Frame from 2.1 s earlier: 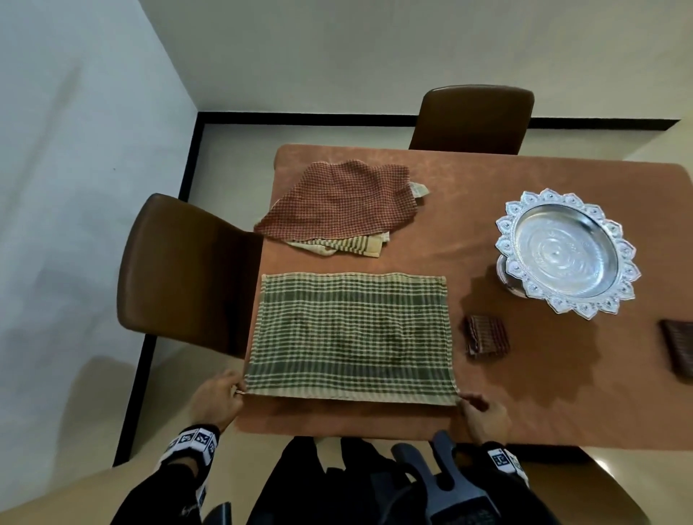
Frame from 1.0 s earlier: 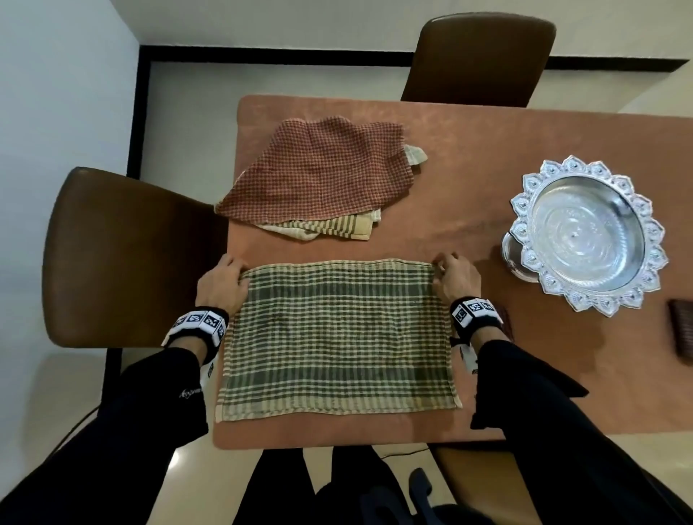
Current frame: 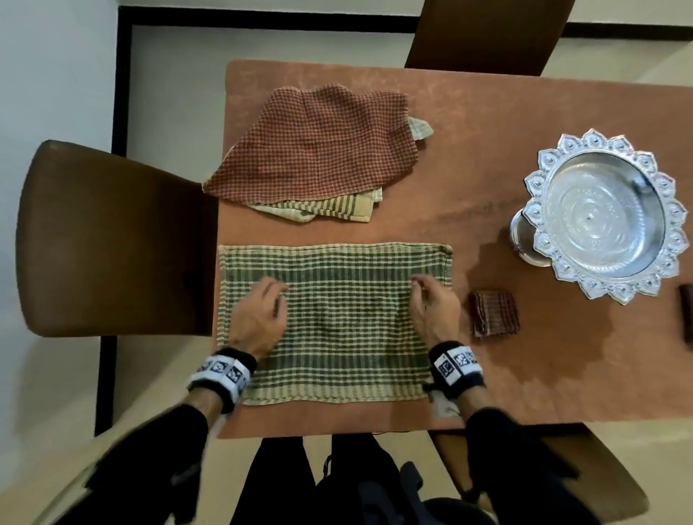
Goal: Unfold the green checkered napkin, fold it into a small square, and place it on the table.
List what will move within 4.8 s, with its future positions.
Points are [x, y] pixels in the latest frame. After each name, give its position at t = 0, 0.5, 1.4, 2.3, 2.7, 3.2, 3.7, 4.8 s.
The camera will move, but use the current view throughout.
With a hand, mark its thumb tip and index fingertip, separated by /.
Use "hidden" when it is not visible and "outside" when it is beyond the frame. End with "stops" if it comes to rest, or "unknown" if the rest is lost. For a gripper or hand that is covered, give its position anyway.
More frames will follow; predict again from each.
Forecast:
green checkered napkin: [336, 322] [337, 322] [336, 324] [337, 323] [339, 320] [339, 322] [341, 350] [339, 364]
left hand: [282, 300]/[285, 292] [341, 330]/[339, 301] [272, 322]/[256, 291] [281, 293]/[265, 258] [248, 263]/[244, 247] [236, 260]/[235, 254] [212, 354]/[214, 352] [211, 419]/[214, 414]
right hand: [418, 284]/[413, 281] [372, 315]/[382, 291] [414, 305]/[427, 279] [410, 275]/[426, 247] [437, 257]/[436, 239] [437, 248]/[441, 244] [461, 339]/[461, 344] [462, 392]/[465, 388]

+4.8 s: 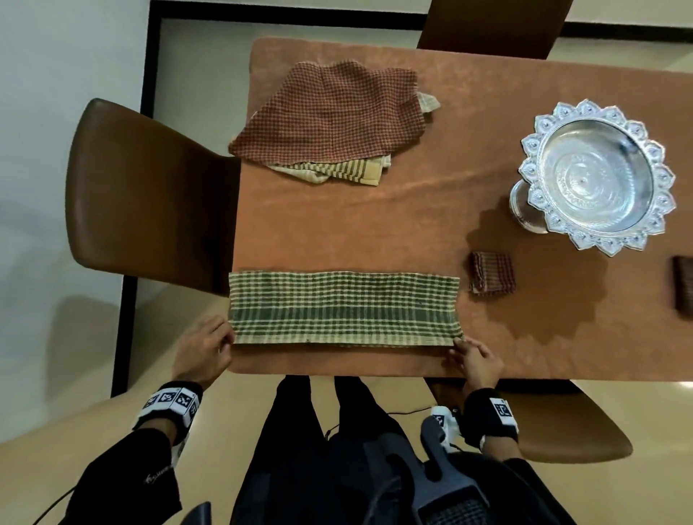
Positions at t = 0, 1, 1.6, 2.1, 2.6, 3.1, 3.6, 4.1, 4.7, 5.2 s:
green checkered napkin: [344, 308] [343, 308] [346, 309] [332, 308] [345, 308] [349, 306] [375, 307] [415, 311] [420, 314] [422, 309]
left hand: [226, 348]/[228, 346] [340, 306]/[335, 275] [279, 304]/[255, 272] [240, 287]/[232, 273] [236, 284]/[232, 282] [247, 284]/[246, 280] [312, 267]/[317, 273] [436, 281]/[433, 279] [460, 281]/[455, 280] [421, 277]/[422, 261]
right hand: [459, 344]/[461, 341] [345, 304]/[358, 277] [424, 297]/[453, 278] [395, 300]/[405, 286] [216, 328]/[247, 315] [231, 312]/[249, 311] [324, 341]/[325, 354] [435, 337]/[440, 349] [450, 340]/[455, 352] [458, 308]/[470, 295]

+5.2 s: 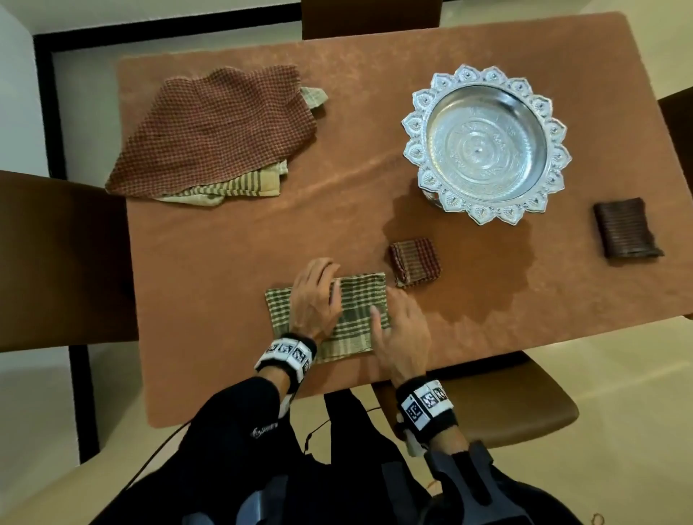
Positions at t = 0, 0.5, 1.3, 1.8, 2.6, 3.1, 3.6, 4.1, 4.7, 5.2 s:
green checkered napkin: [341, 317] [322, 320] [330, 321] [327, 316] [336, 316] [362, 316] [368, 318] [358, 306] [355, 296] [353, 306]
left hand: [335, 283]/[334, 266] [305, 315]/[275, 282] [277, 308]/[275, 289] [276, 302]/[269, 303] [284, 286]/[291, 292] [374, 271]/[373, 274] [382, 275]/[382, 259] [355, 321]/[355, 279] [353, 346]/[353, 298] [347, 347]/[341, 310]
right hand: [374, 309]/[389, 291] [341, 301]/[359, 267] [367, 292]/[363, 275] [315, 326]/[324, 325] [292, 361]/[300, 367] [393, 333]/[399, 354] [398, 335]/[403, 352] [359, 297]/[376, 271] [362, 296]/[382, 270] [368, 301]/[385, 282]

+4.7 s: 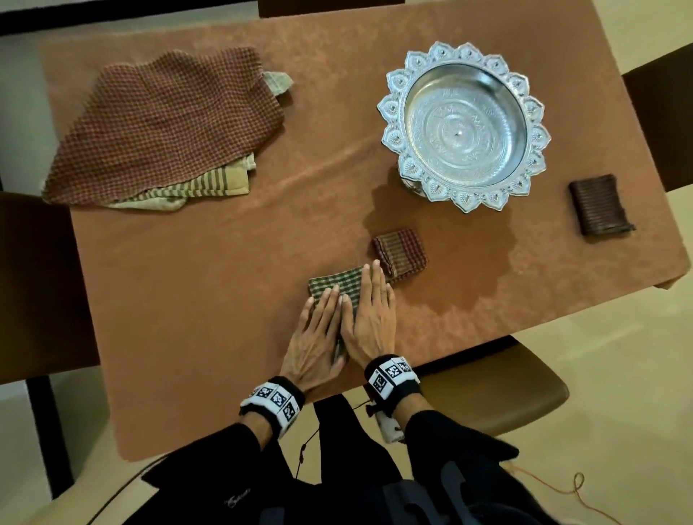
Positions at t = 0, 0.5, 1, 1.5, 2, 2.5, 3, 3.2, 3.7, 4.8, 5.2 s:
green checkered napkin: [342, 297] [341, 307] [347, 314] [348, 314] [327, 314] [310, 312] [295, 328] [290, 331] [290, 331] [285, 336] [285, 338]
left hand: [344, 349]/[340, 300] [338, 351]/[328, 313] [327, 314]/[320, 316] [329, 314]/[321, 317] [310, 338]/[303, 285] [287, 324]/[286, 304] [271, 313]/[274, 321] [276, 330]/[262, 310] [270, 337]/[259, 334] [266, 343]/[250, 317] [289, 371]/[271, 321]
right hand: [349, 296]/[369, 267] [356, 302]/[373, 279] [362, 313]/[371, 316] [364, 303]/[368, 317] [351, 333]/[338, 300] [336, 325]/[327, 295] [311, 309]/[315, 317] [296, 326]/[299, 317] [312, 328]/[323, 320] [298, 339]/[316, 305] [286, 340]/[297, 303]

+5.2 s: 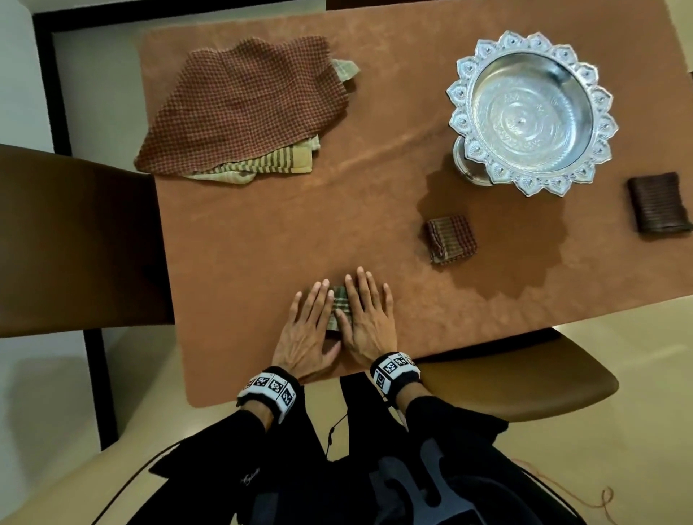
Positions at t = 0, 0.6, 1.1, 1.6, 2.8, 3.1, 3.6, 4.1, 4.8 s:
green checkered napkin: [339, 308] [338, 308] [340, 303] [356, 317] [607, 357] [674, 325] outside outside outside
left hand: [341, 339]/[327, 291] [339, 343]/[326, 293] [326, 302]/[321, 281] [353, 327]/[346, 313] [644, 338]/[629, 343] outside/[686, 312] outside outside outside
right hand: [340, 310]/[351, 277] [339, 316]/[352, 283] [355, 308]/[368, 274] [371, 323]/[374, 316] [650, 355]/[628, 343] outside outside outside outside

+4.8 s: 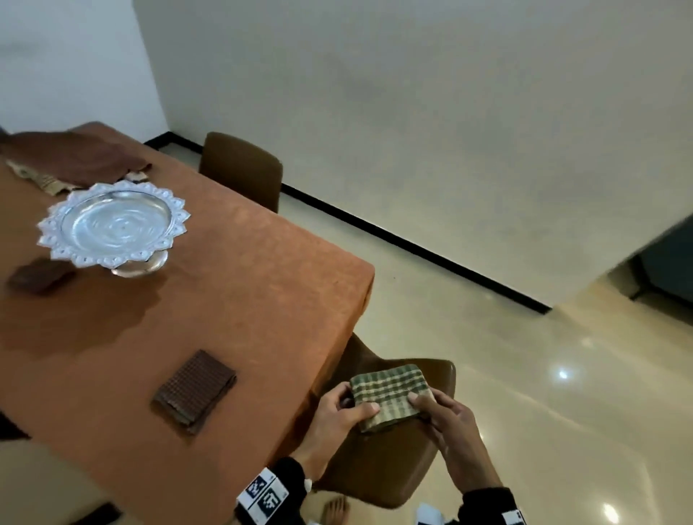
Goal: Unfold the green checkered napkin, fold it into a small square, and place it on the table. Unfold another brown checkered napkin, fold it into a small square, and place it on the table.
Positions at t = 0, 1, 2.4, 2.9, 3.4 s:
green checkered napkin: [390, 396] [309, 267] stops
left hand: [376, 405]/[375, 388] [309, 273]/[289, 275] [246, 437]/[253, 436] unknown
right hand: [411, 396]/[409, 388] [320, 260]/[318, 256] [286, 379]/[285, 380] outside unknown

